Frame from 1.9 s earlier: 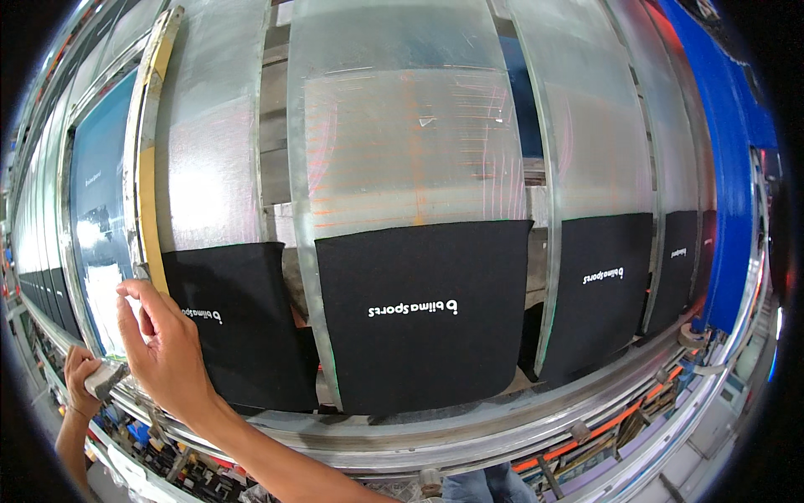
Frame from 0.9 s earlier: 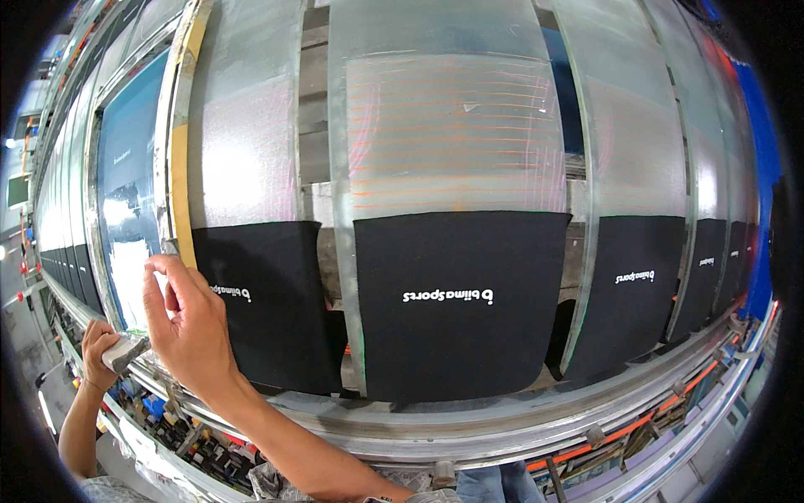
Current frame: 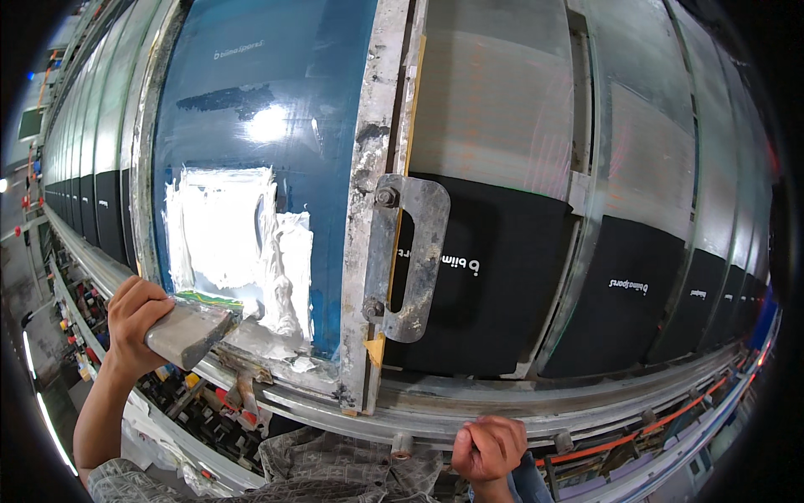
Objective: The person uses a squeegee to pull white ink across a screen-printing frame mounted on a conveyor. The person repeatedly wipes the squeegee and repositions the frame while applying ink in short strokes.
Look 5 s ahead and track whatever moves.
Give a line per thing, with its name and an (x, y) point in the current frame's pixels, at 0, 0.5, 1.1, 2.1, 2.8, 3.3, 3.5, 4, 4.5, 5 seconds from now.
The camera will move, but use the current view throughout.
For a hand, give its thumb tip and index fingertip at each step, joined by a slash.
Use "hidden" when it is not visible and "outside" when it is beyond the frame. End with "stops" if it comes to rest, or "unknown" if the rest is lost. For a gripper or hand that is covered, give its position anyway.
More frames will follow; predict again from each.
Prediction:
metal screen-printing frame with blue mesh: (258, 145) (258, 145) (263, 143) (478, 95) (488, 107) (321, 129) (284, 143) (258, 143) stops
small hand squeegee: (192, 329) (215, 348) (239, 252) (221, 327) (238, 340) (250, 346) (258, 339) (237, 171) (237, 339) (244, 270)
left hand: (183, 327)/(166, 308) (179, 344)/(194, 322) (232, 288)/(224, 282) (192, 386)/(194, 363) (217, 395)/(214, 370) (230, 344)/(230, 333) (230, 334)/(227, 329) (227, 193)/(213, 173) (221, 316)/(209, 318) (228, 258)/(216, 261)
right hand: (465, 431)/(468, 430) (477, 417)/(479, 421) (471, 162)/(491, 163) (653, 209)/(649, 203) (644, 210)/(642, 207) (520, 196)/(523, 199) (472, 192)/(492, 193) (244, 197)/(260, 166) (255, 343)/(259, 330) (261, 289)/(269, 265)

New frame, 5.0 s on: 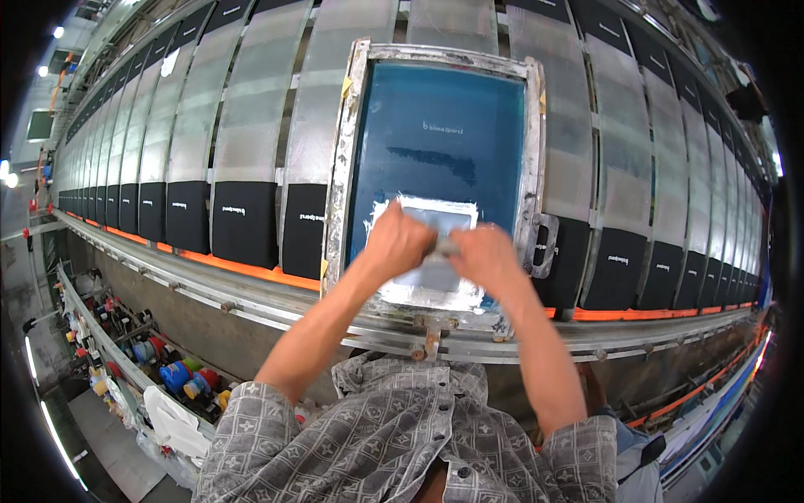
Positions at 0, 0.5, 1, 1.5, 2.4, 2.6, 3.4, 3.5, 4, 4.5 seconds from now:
metal screen-printing frame with blue mesh: (438, 181) (437, 181) (341, 169) (339, 174) (330, 172) (330, 172) (340, 176) (332, 172) (262, 169) (239, 171)
small hand squeegee: (441, 248) (442, 220) (321, 270) (328, 225) (338, 184) (341, 182) (318, 270) (306, 284) (246, 255) (246, 187)
left hand: (426, 243)/(419, 244) (420, 226)/(424, 221) (300, 272)/(309, 266) (315, 235)/(304, 224) (322, 193)/(321, 183) (322, 191)/(324, 184) (303, 265)/(311, 255) (289, 284)/(296, 271) (229, 257)/(235, 249) (241, 196)/(237, 188)
right hand: (452, 257)/(459, 244) (546, 202)/(550, 210) (446, 184)/(454, 195) (421, 181)/(438, 183) (344, 197)/(352, 184) (343, 198)/(351, 185) (450, 176)/(459, 189) (440, 172)/(448, 187) (338, 172)/(351, 184) (242, 193)/(257, 181)

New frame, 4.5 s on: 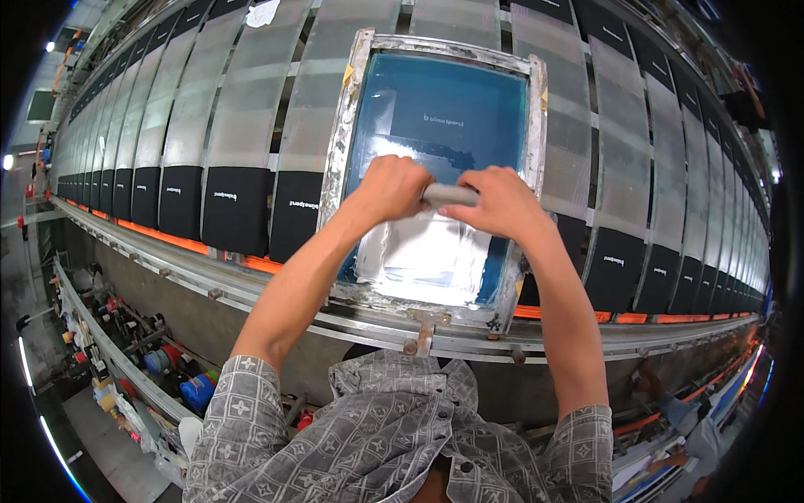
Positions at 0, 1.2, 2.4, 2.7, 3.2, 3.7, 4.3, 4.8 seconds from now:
metal screen-printing frame with blue mesh: (436, 176) (436, 176) (340, 159) (338, 162) (333, 160) (333, 160) (333, 160) (349, 162)
small hand squeegee: (445, 197) (437, 279) (314, 260) (353, 252) (328, 177) (326, 263) (334, 222) (330, 191)
left hand: (423, 206)/(418, 194) (421, 274)/(414, 268) (306, 242)/(319, 244) (346, 241)/(350, 244) (316, 189)/(309, 180) (314, 258)/(307, 254) (321, 225)/(315, 218) (310, 194)/(315, 190)
right hand: (454, 207)/(467, 194) (454, 275)/(462, 259) (447, 176)/(455, 183) (441, 180)/(449, 187) (329, 191)/(345, 177) (335, 267)/(335, 256) (342, 230)/(347, 221) (450, 179)/(459, 186)

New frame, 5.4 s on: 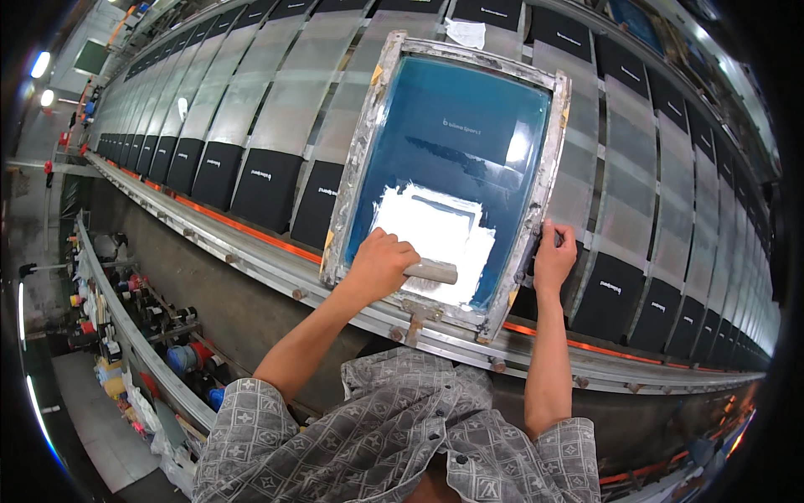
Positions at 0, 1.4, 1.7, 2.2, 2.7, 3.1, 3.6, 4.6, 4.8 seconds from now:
metal screen-printing frame with blue mesh: (450, 184) (449, 185) (449, 185) (452, 190) (390, 167) (374, 169) (362, 162) stops
small hand squeegee: (426, 272) (458, 200) (454, 225) (455, 209) (357, 255) (348, 249) (364, 174) (362, 203) (344, 248)
left hand: (400, 275)/(414, 262) (438, 206)/(439, 195) (433, 226)/(435, 220) (432, 211)/(436, 202) (338, 259)/(351, 246) (330, 252)/(332, 243) (349, 183)/(352, 170) (348, 208)/(345, 199) (330, 246)/(330, 237)
right hand: (549, 222)/(550, 233) (466, 215)/(472, 205) (461, 240)/(466, 228) (549, 226)/(556, 229) (488, 199)/(491, 209) (464, 192)/(469, 202) (367, 185)/(381, 178) (366, 215)/(374, 203) (353, 249)/(366, 237)

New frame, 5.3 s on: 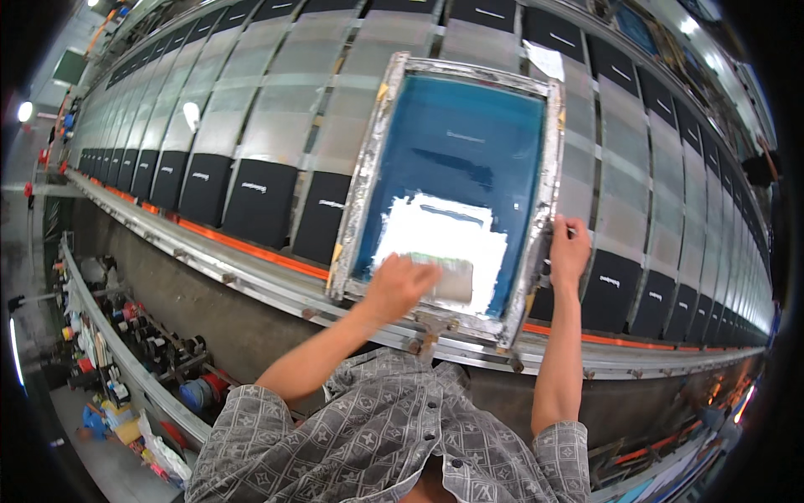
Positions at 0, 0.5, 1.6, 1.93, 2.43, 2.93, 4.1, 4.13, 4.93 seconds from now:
metal screen-printing frame with blue mesh: (452, 194) (373, 167) (363, 167) (363, 167) (363, 167) (370, 174) (288, 156) stops
small hand squeegee: (441, 277) (347, 257) (349, 265) (374, 177) (348, 254) (339, 248) (284, 168) (286, 171) (293, 163)
left hand: (421, 273)/(438, 266) (326, 260)/(333, 250) (337, 263)/(334, 254) (354, 185)/(360, 174) (334, 251)/(333, 242) (324, 245)/(334, 239) (273, 177)/(274, 169) (274, 178)/(274, 171) (280, 169)/(282, 162)
right hand: (558, 217)/(558, 227) (472, 193)/(473, 205) (363, 268)/(364, 257) (378, 189)/(387, 181) (356, 254)/(368, 242) (472, 193)/(472, 201) (285, 176)/(294, 169) (287, 179)/(295, 172) (297, 173)/(304, 165)

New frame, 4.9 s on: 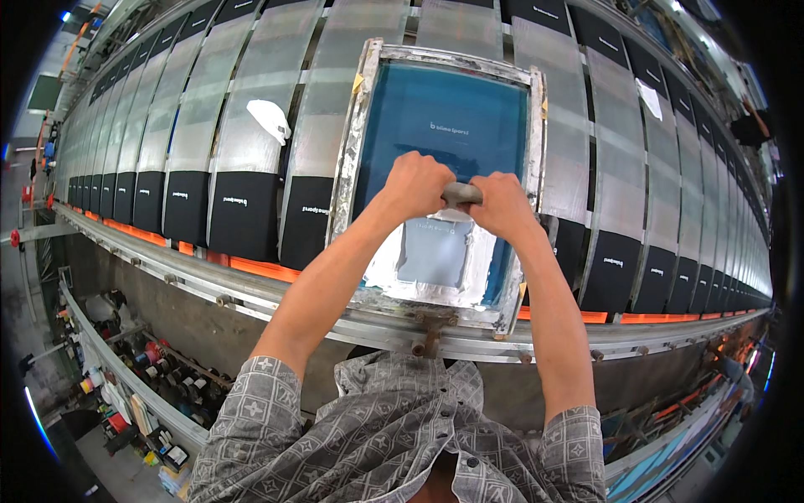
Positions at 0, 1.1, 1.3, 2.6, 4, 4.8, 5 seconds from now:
metal screen-printing frame with blue mesh: (442, 182) (369, 168) (350, 165) (338, 167) (305, 160) (256, 163) (256, 163)
small hand squeegee: (459, 196) (350, 271) (335, 265) (348, 202) (287, 258) (263, 170) (268, 173)
left hand: (439, 202)/(441, 193) (328, 275)/(340, 263) (312, 269)/(320, 257) (329, 203)/(330, 198) (261, 260)/(270, 249) (254, 177)/(251, 167) (258, 183)/(255, 174)
right hand: (469, 208)/(475, 199) (484, 188)/(481, 203) (462, 186)/(459, 201) (358, 214)/(362, 201) (402, 170)/(408, 184) (259, 178)/(274, 166) (270, 189)/(279, 175)

